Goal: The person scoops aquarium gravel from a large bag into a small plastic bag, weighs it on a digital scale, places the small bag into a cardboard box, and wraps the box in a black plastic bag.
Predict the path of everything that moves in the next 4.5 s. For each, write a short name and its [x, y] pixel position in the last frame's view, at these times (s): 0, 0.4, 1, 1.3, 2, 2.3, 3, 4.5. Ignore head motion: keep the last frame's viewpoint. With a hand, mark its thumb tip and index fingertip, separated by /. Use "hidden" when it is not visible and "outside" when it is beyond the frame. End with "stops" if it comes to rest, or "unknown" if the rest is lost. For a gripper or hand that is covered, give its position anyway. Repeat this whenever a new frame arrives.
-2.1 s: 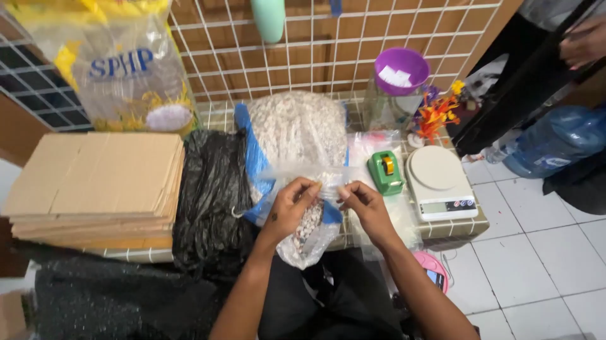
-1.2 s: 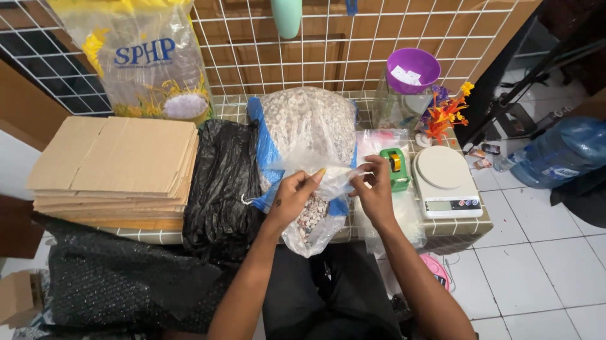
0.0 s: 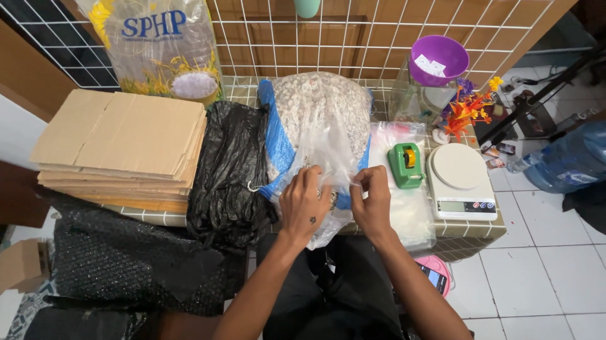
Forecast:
small clear plastic bag: [328, 151] [327, 155] [328, 160] [327, 164] [328, 160] [326, 159] [327, 160] [298, 134]
left hand: [325, 184]/[322, 173] [310, 179]/[312, 174] [309, 190]/[312, 183] [317, 200]/[312, 185] [312, 193]/[310, 176] [314, 186]/[309, 179] [315, 191]/[311, 175] [274, 154]/[278, 142]
right hand: [358, 179]/[358, 179] [350, 194]/[351, 182] [362, 186]/[359, 179] [352, 198]/[351, 181] [357, 188]/[354, 173] [357, 187]/[364, 179] [352, 184]/[357, 166] [331, 146]/[331, 139]

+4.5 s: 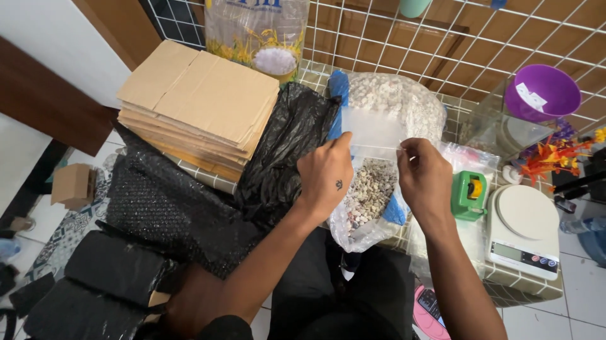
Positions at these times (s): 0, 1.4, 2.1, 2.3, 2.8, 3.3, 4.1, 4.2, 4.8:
small clear plastic bag: [373, 133] [389, 149] [379, 135] [377, 120] [377, 144] [369, 146] [377, 146] [375, 138] [390, 136]
mint green plastic scoop: [414, 7] [414, 7] [414, 7] [414, 7] outside outside outside [465, 16] [409, 192]
left hand: [343, 148]/[350, 136] [368, 160]/[378, 156] [352, 133]/[369, 123] [346, 127]/[361, 121] [352, 143]/[363, 134] [345, 144]/[357, 138] [351, 139]/[366, 134] [353, 134]/[363, 128] [373, 180]/[372, 128]
right hand: [402, 154]/[405, 147] [408, 160]/[401, 148] [399, 146]/[388, 136] [397, 112]/[390, 94] outside outside [440, 0]/outside [451, 30]/outside [401, 203]/[414, 179]

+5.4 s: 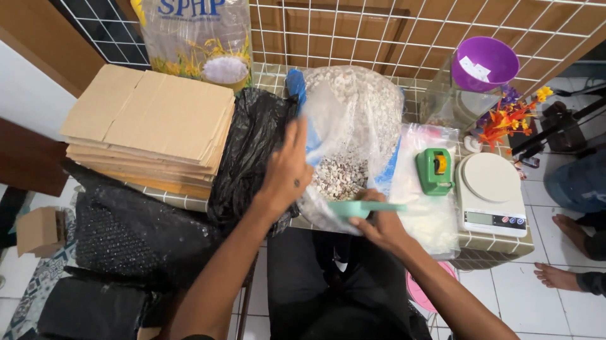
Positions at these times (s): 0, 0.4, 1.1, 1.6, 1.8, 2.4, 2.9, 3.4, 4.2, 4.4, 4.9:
small clear plastic bag: [325, 118] [298, 21] [321, 113] [336, 101] [352, 124] [384, 112] [363, 114] [359, 113] [379, 104] [374, 105] [376, 117]
mint green plastic scoop: [355, 208] [391, 116] [367, 181] [376, 181] [375, 190] [366, 193] [349, 183] [349, 176] [369, 173] [371, 174] [402, 169]
large clear and blue bag of gravel: [347, 140] [340, 124] [346, 127] [350, 131] stops
left hand: [301, 168]/[305, 115] [283, 84]/[270, 12] [286, 165]/[302, 117] [323, 127]/[316, 107] [331, 131]/[335, 116] [352, 127]/[363, 108] [334, 132]/[343, 108] [332, 131]/[338, 116] [348, 117]/[361, 100] [336, 118]/[356, 100] [346, 125]/[368, 108]
right hand: [353, 217]/[364, 202] [399, 119]/[400, 124] [361, 191]/[371, 179] [372, 201]/[384, 178] [375, 206]/[388, 173] [368, 219]/[367, 198] [352, 206]/[351, 189] [344, 190]/[349, 173] [385, 193]/[387, 177] [393, 191]/[391, 175] [436, 181]/[426, 163]

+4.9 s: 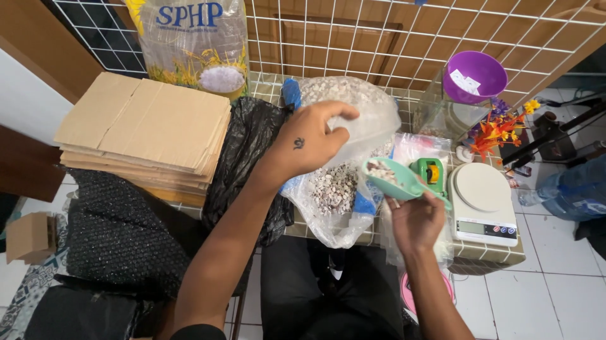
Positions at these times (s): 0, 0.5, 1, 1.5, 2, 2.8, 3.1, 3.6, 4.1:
small clear plastic bag: [369, 128] [360, 152] [349, 165] [347, 165] [347, 156] [348, 157] [349, 157] [357, 155] [361, 158]
mint green plastic scoop: [395, 179] [423, 150] [381, 142] [376, 141] [392, 159] [351, 196] [347, 193] [370, 191] [407, 145]
left hand: [340, 136]/[361, 120] [336, 156]/[352, 146] [335, 158]/[349, 144] [336, 156]/[347, 140] [336, 155]/[347, 138] [330, 154]/[342, 135] [328, 160]/[344, 140] [338, 154]/[352, 136] [345, 146]/[355, 128]
right hand: [429, 191]/[419, 173] [465, 157]/[449, 138] [406, 129]/[398, 119] [387, 130]/[391, 110] [405, 162]/[408, 136] [357, 201]/[366, 193] [355, 196]/[359, 192] [398, 191]/[395, 187] [446, 144]/[439, 137]

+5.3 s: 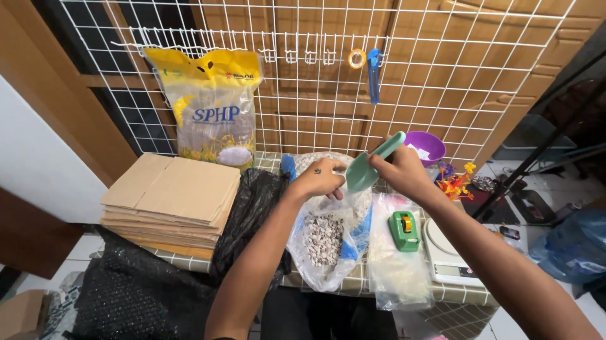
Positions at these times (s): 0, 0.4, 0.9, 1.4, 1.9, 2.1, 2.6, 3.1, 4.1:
small clear plastic bag: [347, 192] [345, 198] [333, 200] [331, 201] [328, 202] [329, 203] [329, 205] [325, 208] [331, 203]
mint green plastic scoop: [365, 169] [359, 176] [374, 193] [356, 227] [337, 235] [338, 236] [356, 233] [362, 202] [350, 187]
left hand: [340, 179]/[347, 168] [335, 187]/[342, 175] [322, 199]/[329, 187] [319, 200]/[326, 188] [314, 202]/[322, 190] stops
right hand: [367, 160]/[370, 158] [359, 178]/[367, 166] [389, 180]/[390, 179] [363, 226]/[365, 218] [346, 233]/[350, 230] [349, 234]/[352, 231] [376, 227]/[371, 223] [383, 194]/[380, 192] [339, 197]/[341, 190]

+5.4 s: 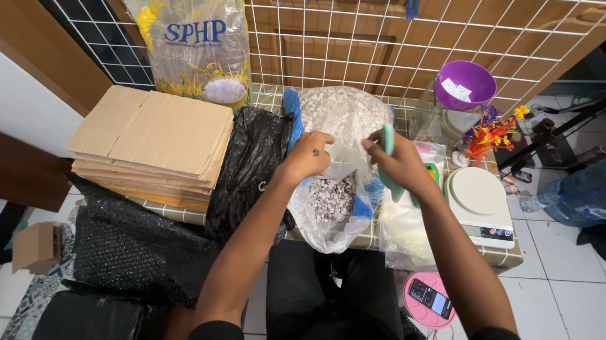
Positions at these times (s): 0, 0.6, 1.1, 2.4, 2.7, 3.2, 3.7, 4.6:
small clear plastic bag: [345, 157] [345, 157] [345, 156] [337, 162] [336, 165] [332, 161] [344, 156] [341, 154]
mint green plastic scoop: [389, 165] [362, 190] [350, 190] [384, 148] [359, 140] [374, 157] [349, 190] [368, 181]
right hand: [366, 148]/[365, 146] [374, 167]/[371, 176] [366, 182]/[364, 182] [421, 136]/[413, 138] [381, 124]/[384, 119] [404, 145]/[403, 138] [366, 178]/[366, 195] [398, 171]/[393, 180]

